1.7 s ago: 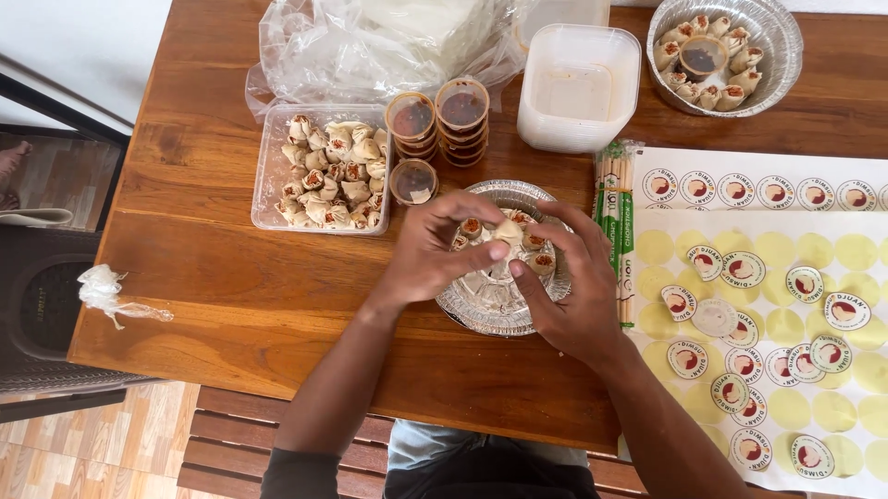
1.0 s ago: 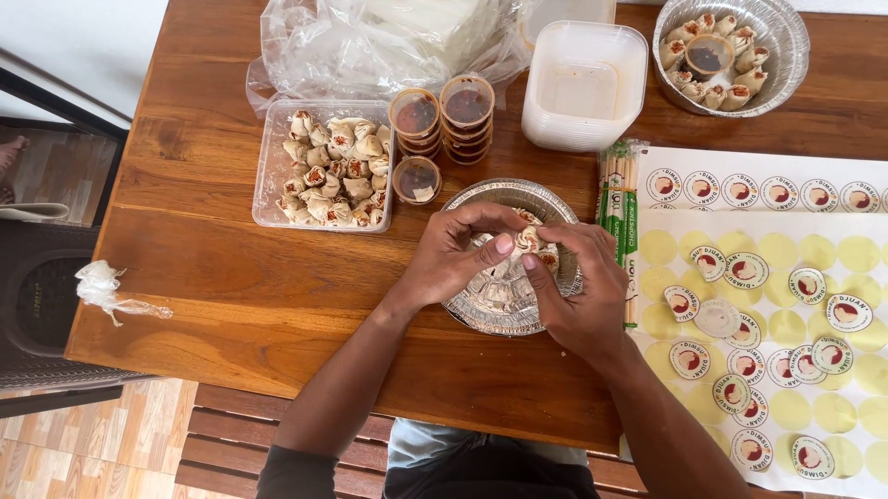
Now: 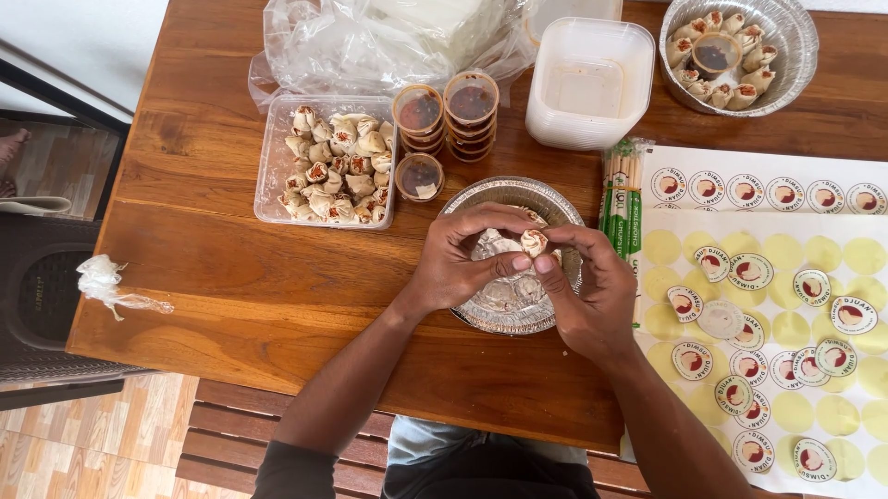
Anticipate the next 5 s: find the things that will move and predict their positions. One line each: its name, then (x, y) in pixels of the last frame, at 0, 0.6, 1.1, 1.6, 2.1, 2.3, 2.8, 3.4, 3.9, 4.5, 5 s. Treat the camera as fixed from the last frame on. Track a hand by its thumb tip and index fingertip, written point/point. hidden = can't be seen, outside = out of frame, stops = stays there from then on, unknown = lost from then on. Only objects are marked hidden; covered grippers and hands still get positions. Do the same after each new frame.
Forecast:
left hand: (535, 261)/(531, 227) (532, 249)/(529, 227) (532, 249)/(527, 234) (531, 257)/(522, 241) (531, 259)/(520, 244) (532, 258)/(524, 245) (535, 263)/(532, 229) (538, 268)/(522, 245) (538, 273)/(519, 256) (535, 257)/(530, 236) (530, 263)/(547, 227)
right hand: (540, 258)/(549, 235) (546, 256)/(550, 235) (542, 253)/(547, 233) (540, 256)/(542, 247) (542, 256)/(541, 242) (544, 257)/(542, 237) (548, 254)/(540, 228) (553, 251)/(543, 232) (549, 258)/(546, 238) (561, 249)/(554, 232) (556, 250)/(550, 246)

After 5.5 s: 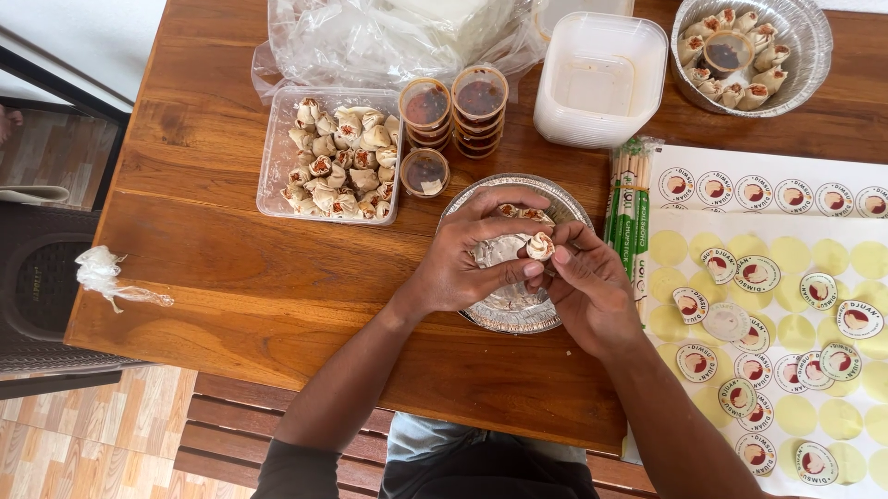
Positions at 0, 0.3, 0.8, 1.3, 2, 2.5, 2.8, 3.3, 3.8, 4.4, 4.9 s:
dumpling with red topping: (540, 247) (522, 249) (486, 274) (481, 277) (484, 276) (469, 285) (469, 285) (469, 285) hidden hidden hidden
dumpling with red topping: hidden hidden hidden hidden hidden hidden (329, 191) (334, 190) (525, 257) (541, 236) (550, 232)
left hand: (542, 266)/(549, 228) (530, 269)/(540, 232) (496, 297)/(507, 267) (487, 298)/(495, 273) (506, 284)/(488, 282) (352, 162)/(350, 164) (363, 195)/(333, 196) (381, 170)/(373, 165) (539, 272)/(543, 254) (547, 256)/(536, 219) (542, 242)/(538, 226)
right hand: (559, 252)/(554, 243) (547, 256)/(544, 244) (574, 237)/(576, 230) (572, 238)/(574, 231) (567, 239)/(569, 232) (569, 239)/(570, 232) (568, 239)/(571, 231) (563, 242)/(565, 235) (548, 247)/(526, 229) (564, 254)/(556, 232) (558, 254)/(568, 238)

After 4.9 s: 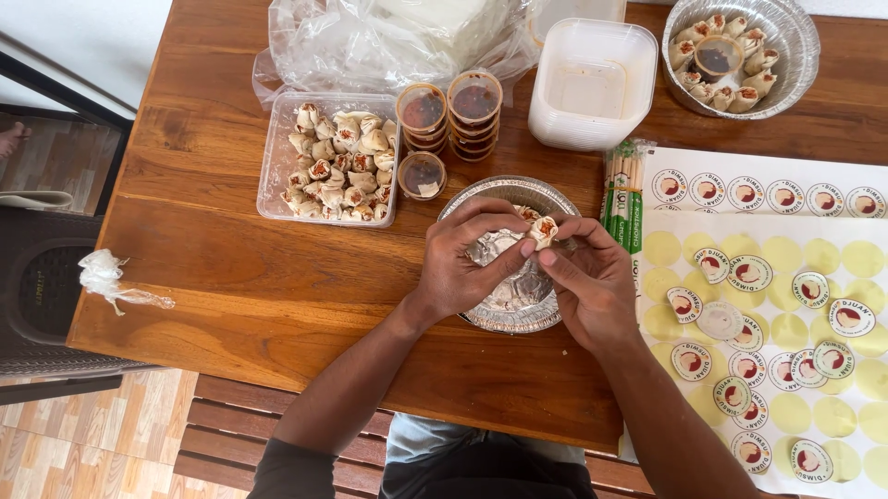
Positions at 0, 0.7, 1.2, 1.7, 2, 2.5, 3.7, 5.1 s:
left hand: (534, 241)/(530, 225) (538, 244)/(536, 231) (543, 251)/(536, 240) (542, 248)/(532, 241) (540, 247)/(535, 244) (538, 249)/(538, 246) (539, 248)/(537, 244) (527, 249)/(533, 235)
right hand: (551, 254)/(561, 238) (550, 251)/(558, 230) (553, 249)/(551, 229) (568, 251)/(586, 229) (552, 271)/(575, 249) (547, 264)/(565, 238) (547, 263)/(565, 238) (566, 247)/(551, 221)

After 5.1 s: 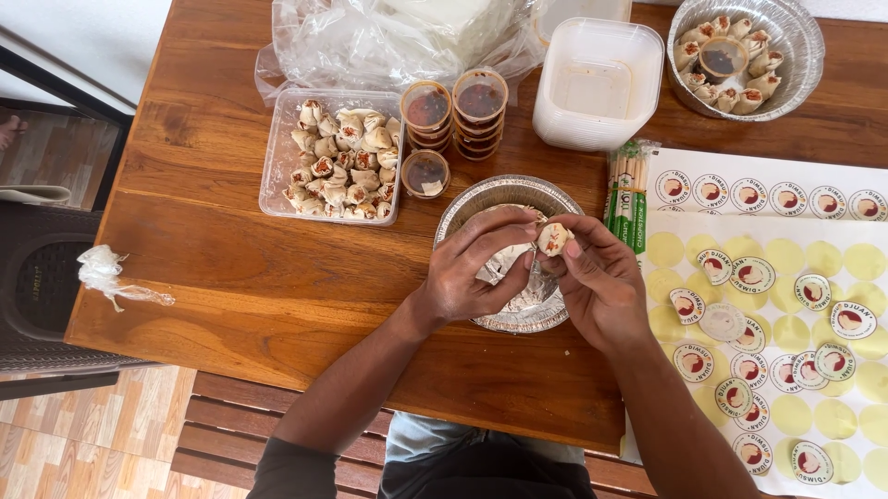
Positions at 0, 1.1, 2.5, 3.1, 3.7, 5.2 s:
right hand: (571, 247)/(556, 222) (559, 250)/(551, 227) stops

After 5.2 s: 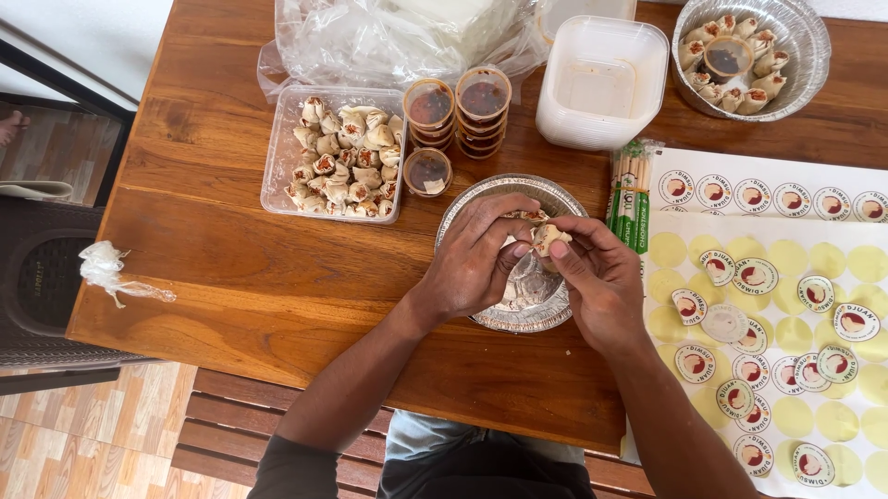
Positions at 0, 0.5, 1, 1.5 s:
left hand: (527, 243)/(529, 241) (523, 234)/(524, 232) (529, 244)/(532, 243) (542, 260)/(544, 253)
right hand: (557, 249)/(555, 227) (552, 253)/(553, 229) (518, 265)/(551, 229) (537, 260)/(552, 237)

